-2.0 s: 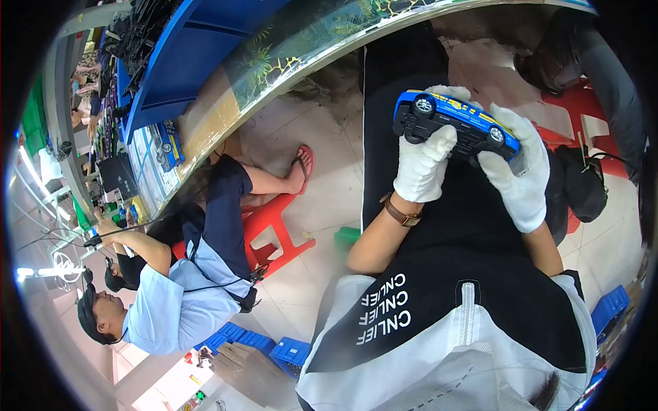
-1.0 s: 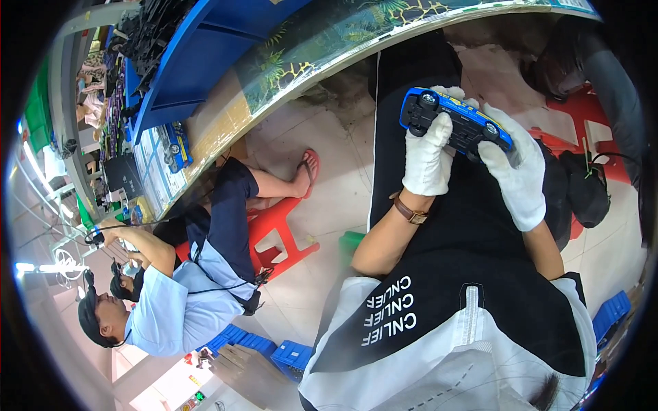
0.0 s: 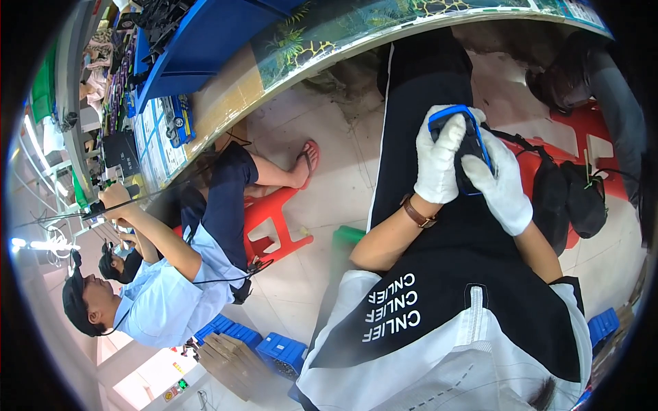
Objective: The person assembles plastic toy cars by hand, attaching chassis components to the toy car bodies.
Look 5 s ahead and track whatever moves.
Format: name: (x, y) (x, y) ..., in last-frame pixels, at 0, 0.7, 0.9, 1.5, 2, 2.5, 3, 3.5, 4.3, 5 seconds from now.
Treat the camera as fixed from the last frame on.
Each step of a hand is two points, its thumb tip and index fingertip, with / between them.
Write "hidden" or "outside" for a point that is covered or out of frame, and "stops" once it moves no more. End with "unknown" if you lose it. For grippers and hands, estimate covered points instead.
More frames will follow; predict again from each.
blue toy car: (463, 144) (441, 133) (433, 131) (448, 138) (434, 138) (217, 182) (162, 135) (149, 137) stops
blue toy car body: hidden hidden hidden hidden hidden hidden outside outside (433, 105) (427, 115)
left hand: (462, 118)/(466, 114) (399, 104)/(429, 105) (393, 99)/(418, 102) (435, 101)/(435, 98) (427, 140)/(418, 115) (185, 192)/(203, 171) (151, 138)/(157, 136) (230, 130)/(229, 105) (446, 105)/(423, 68) (424, 100)/(418, 79)
right hand: (463, 165)/(470, 132) (456, 161)/(461, 128) (456, 161)/(458, 129) (460, 138)/(450, 123) (456, 148)/(443, 123) (460, 133)/(442, 122) (561, 79)/(557, 57) (542, 17)/(550, 6) (463, 150)/(484, 90) unknown

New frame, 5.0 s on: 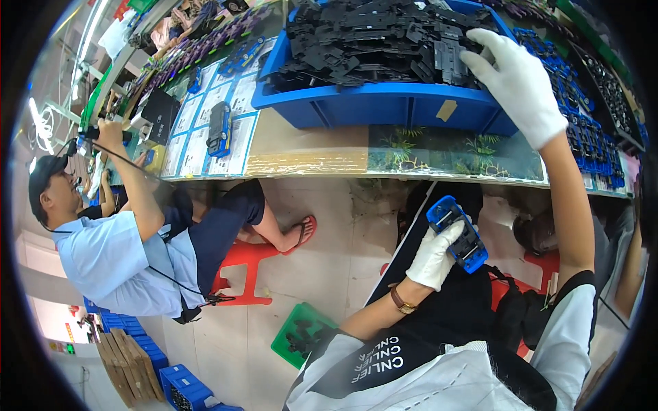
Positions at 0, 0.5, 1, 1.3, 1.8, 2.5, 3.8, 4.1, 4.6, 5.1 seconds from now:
blue toy car body: (458, 234) (450, 238) (448, 230) (441, 228) (430, 215) (433, 227) (198, 144) (192, 147) (197, 132) (197, 132)
blue toy car body: hidden hidden hidden hidden hidden hidden hidden (543, 137) (536, 194) (438, 198)
black plastic chassis plate: hidden (461, 68) (534, 114) (477, 212) (437, 222) (433, 229) hidden hidden hidden hidden
left hand: (456, 224)/(455, 208) (455, 226)/(457, 210) (413, 217)/(436, 204) (393, 217)/(438, 199) (401, 226)/(443, 205) (429, 222)/(425, 203) (194, 144)/(189, 142) (182, 142)/(183, 143) (464, 195)/(479, 185) (366, 173)/(427, 166)
right hand: (475, 58)/(476, 41) (483, 63)/(455, 52) (513, 162)/(495, 113) (478, 234)/(480, 186) (444, 243)/(449, 203) (452, 255)/(462, 220) (531, 222)/(532, 206) (542, 180)/(554, 161) (535, 242)/(546, 232) (516, 131)/(512, 97)

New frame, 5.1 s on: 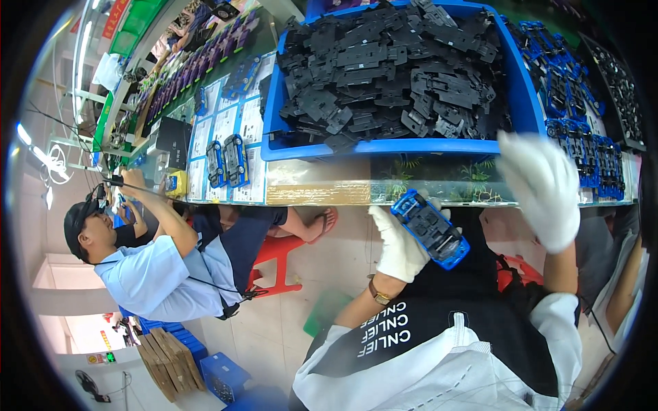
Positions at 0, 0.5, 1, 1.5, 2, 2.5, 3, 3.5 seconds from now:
blue toy car body: (430, 229) (414, 229) (414, 218) (427, 213) (410, 207) (408, 206) (413, 214) (416, 215)
black plastic chassis plate: hidden hidden (442, 86) (434, 74) (456, 177) (436, 209) (426, 215) (425, 217)
left hand: (369, 208)/(425, 193) (360, 203)/(413, 194) (360, 198)/(410, 184) (367, 192)/(422, 171) (357, 201)/(405, 170) (409, 211)/(419, 172) (426, 212)/(410, 176) (421, 208)/(415, 184)
right hand: (504, 178)/(503, 148) (489, 60)/(480, 56) (443, 108)/(452, 75) (423, 96)/(441, 61) (453, 212)/(474, 160) (439, 234)/(453, 197) (448, 233)/(448, 209) (446, 234)/(455, 207)

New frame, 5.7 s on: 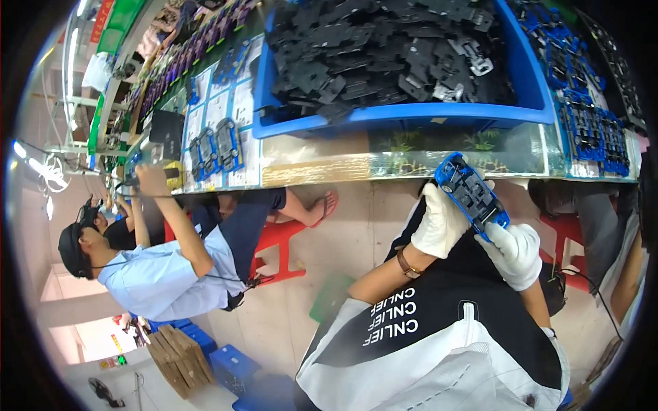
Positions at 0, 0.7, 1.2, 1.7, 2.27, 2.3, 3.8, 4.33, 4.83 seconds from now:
blue toy car body: (471, 195) (423, 200) (424, 203) (425, 201) (424, 199) (418, 196) (419, 180) stops
left hand: (420, 189)/(466, 160) (392, 194)/(432, 163) (400, 184)/(439, 171) (383, 180)/(437, 174) (375, 175)/(430, 162) (371, 175)/(426, 159) (415, 172)/(406, 151) (421, 174)/(416, 153) (415, 173)/(410, 155)
right hand: (483, 238)/(493, 229) (434, 176)/(436, 161) (444, 180)/(446, 171) (495, 106)/(497, 96) (455, 16)/outside (451, 16)/outside (451, 211)/(452, 177) (465, 203)/(460, 179) (455, 205)/(456, 178)

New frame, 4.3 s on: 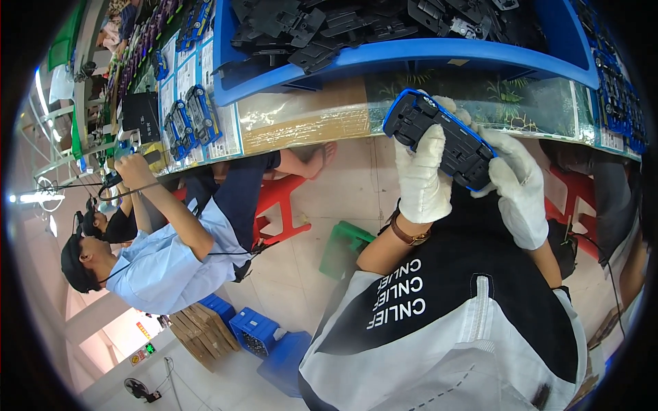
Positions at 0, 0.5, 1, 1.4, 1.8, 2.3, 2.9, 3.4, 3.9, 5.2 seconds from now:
blue toy car body: (441, 141) (436, 141) (436, 144) (435, 153) (420, 151) (262, 132) (221, 96) (215, 106) stops
blue toy car body: hidden hidden hidden hidden hidden hidden (626, 108) hidden (450, 198) (359, 159)
black plastic chassis plate: (441, 143) (436, 143) (436, 146) (434, 155) (417, 156) (258, 135) hidden hidden hidden hidden
left hand: (439, 130)/(429, 101) (429, 128)/(420, 104) (429, 135)/(424, 107) (388, 132)/(409, 109) (394, 144)/(399, 121) (244, 134)/(241, 123) (210, 112)/(196, 112) (466, 162)/(519, 105) (348, 159)/(425, 103) (365, 159)/(424, 90)
right hand: (491, 166)/(482, 134) (479, 169)/(477, 132) (483, 178)/(474, 135) (478, 176)/(469, 146) (457, 182)/(448, 148) (461, 179)/(451, 155) (604, 131)/(613, 128) (598, 190)/(611, 186) (529, 31)/(535, 15) (468, 182)/(476, 128)

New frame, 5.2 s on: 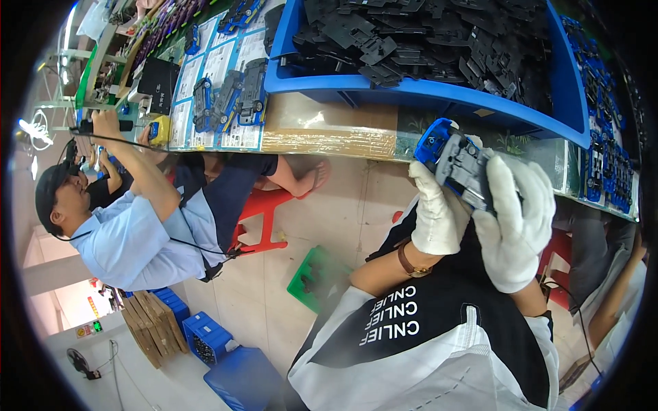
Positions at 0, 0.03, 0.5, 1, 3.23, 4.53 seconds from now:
blue toy car body: (448, 156) (452, 157) (464, 162) (466, 168) (189, 109) (189, 109)
blue toy car body: hidden hidden hidden hidden (568, 195) (460, 200)
black plastic chassis plate: (469, 173) (465, 171) (453, 160) (452, 173) hidden hidden
left hand: (405, 172)/(454, 129) (406, 174)/(454, 131) (468, 168)/(452, 131) (456, 167)/(439, 127) (454, 168)/(477, 178) (397, 163)/(457, 161)
right hand: (480, 208)/(498, 163) (475, 208)/(494, 164) (483, 193)/(487, 155) (490, 210)/(485, 166) (566, 233)/(573, 230) (540, 76)/(538, 49)

